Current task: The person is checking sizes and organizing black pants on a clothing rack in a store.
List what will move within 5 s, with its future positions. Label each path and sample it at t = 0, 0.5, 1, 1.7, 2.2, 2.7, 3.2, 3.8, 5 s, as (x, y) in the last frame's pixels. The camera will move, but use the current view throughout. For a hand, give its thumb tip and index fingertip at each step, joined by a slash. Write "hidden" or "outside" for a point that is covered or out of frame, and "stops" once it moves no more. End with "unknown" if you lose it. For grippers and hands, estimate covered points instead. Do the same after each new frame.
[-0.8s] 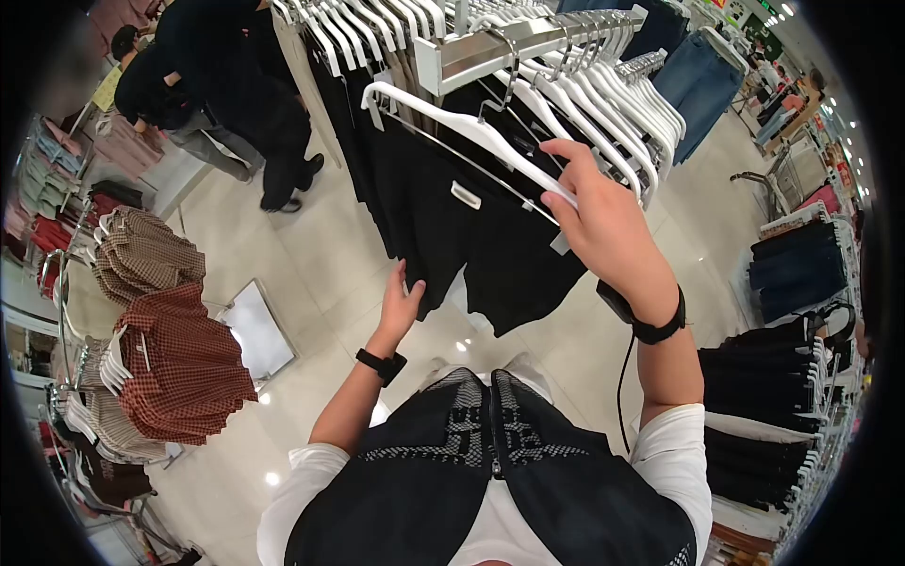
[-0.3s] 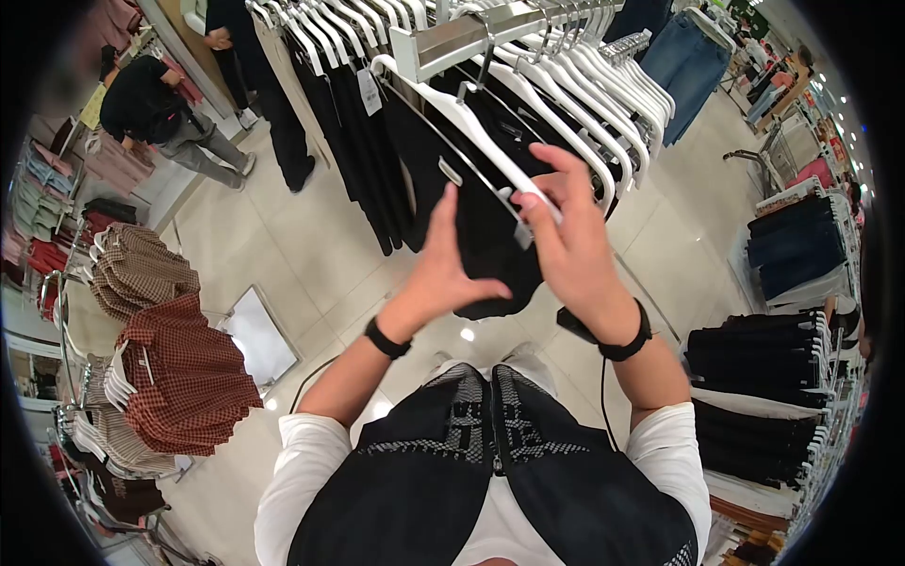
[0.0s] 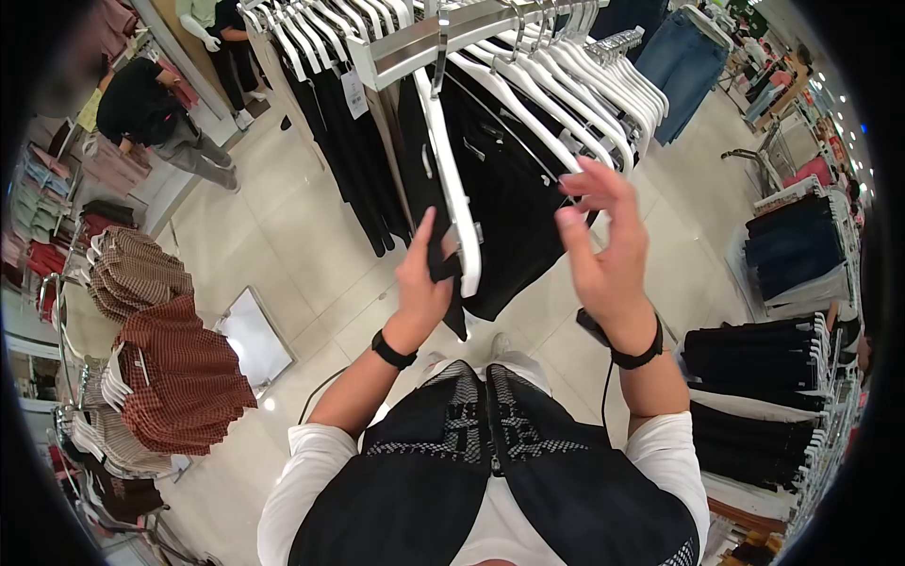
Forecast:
black shorts on white hanger: (438, 191) (443, 187) (445, 180) (413, 171) (396, 173) (394, 153) (386, 162) (393, 165) (410, 190)
black shorts on white hanger: (509, 170) (527, 146) (537, 165) (517, 156) (487, 154) (472, 140) (471, 149) stops
black shorts on white hanger: hidden (572, 124) (572, 124) (556, 123) (518, 136) stops
black shorts on white hanger: hidden hidden (574, 107) (574, 107) (574, 107) (554, 113) (558, 130) stops
black shorts on white hanger: hidden hidden hidden hidden (602, 95) (602, 95) (595, 99) (576, 116) (576, 116)
black shorts on white hanger: hidden hidden hidden hidden hidden hidden (614, 81) (633, 92) (598, 107)
black shorts on white hanger: hidden hidden hidden hidden hidden hidden hidden (647, 85) (629, 105)
left hand: (450, 252)/(432, 208) (514, 287)/(480, 227) (571, 256)/(512, 184) (530, 229)/(558, 164) (514, 242)/(538, 182) (549, 227)/(557, 182) (544, 228)/(554, 181) (561, 227)/(551, 178) (568, 230)/(543, 183)
right hand: (563, 213)/(582, 159) (553, 195)/(568, 137) (605, 202)/(622, 145) (582, 154)/(586, 95) (561, 185)/(562, 129) (594, 156)/(599, 104) (621, 136)/(630, 95) (644, 136)/(646, 105) (631, 139)/(644, 96)

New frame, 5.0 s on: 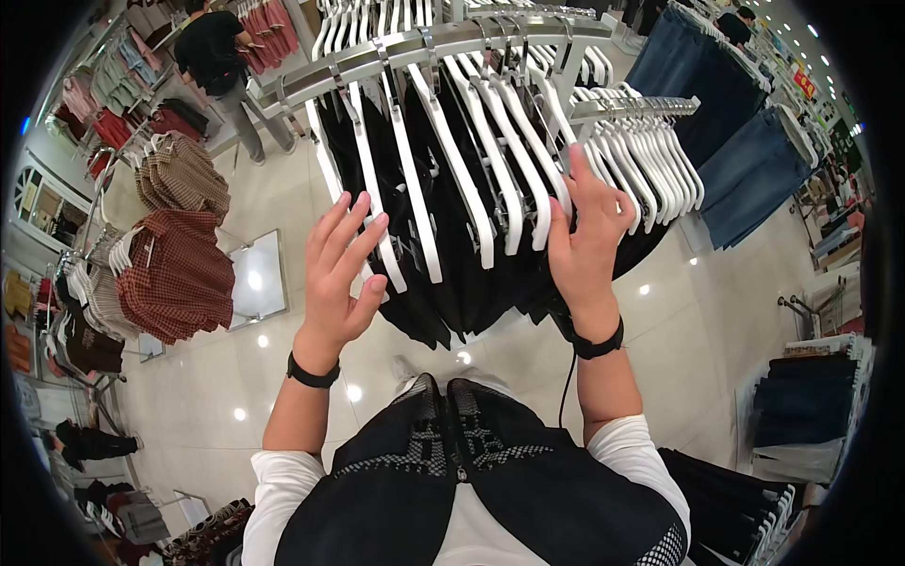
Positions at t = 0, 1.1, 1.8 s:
black shorts on white hanger: (547, 158) (532, 145) hidden
left hand: (384, 271)/(383, 219) (333, 269)/(324, 214) (250, 260)/(254, 244)
right hand: (553, 203)/(573, 150) (584, 225)/(638, 188) (261, 273)/(264, 275)

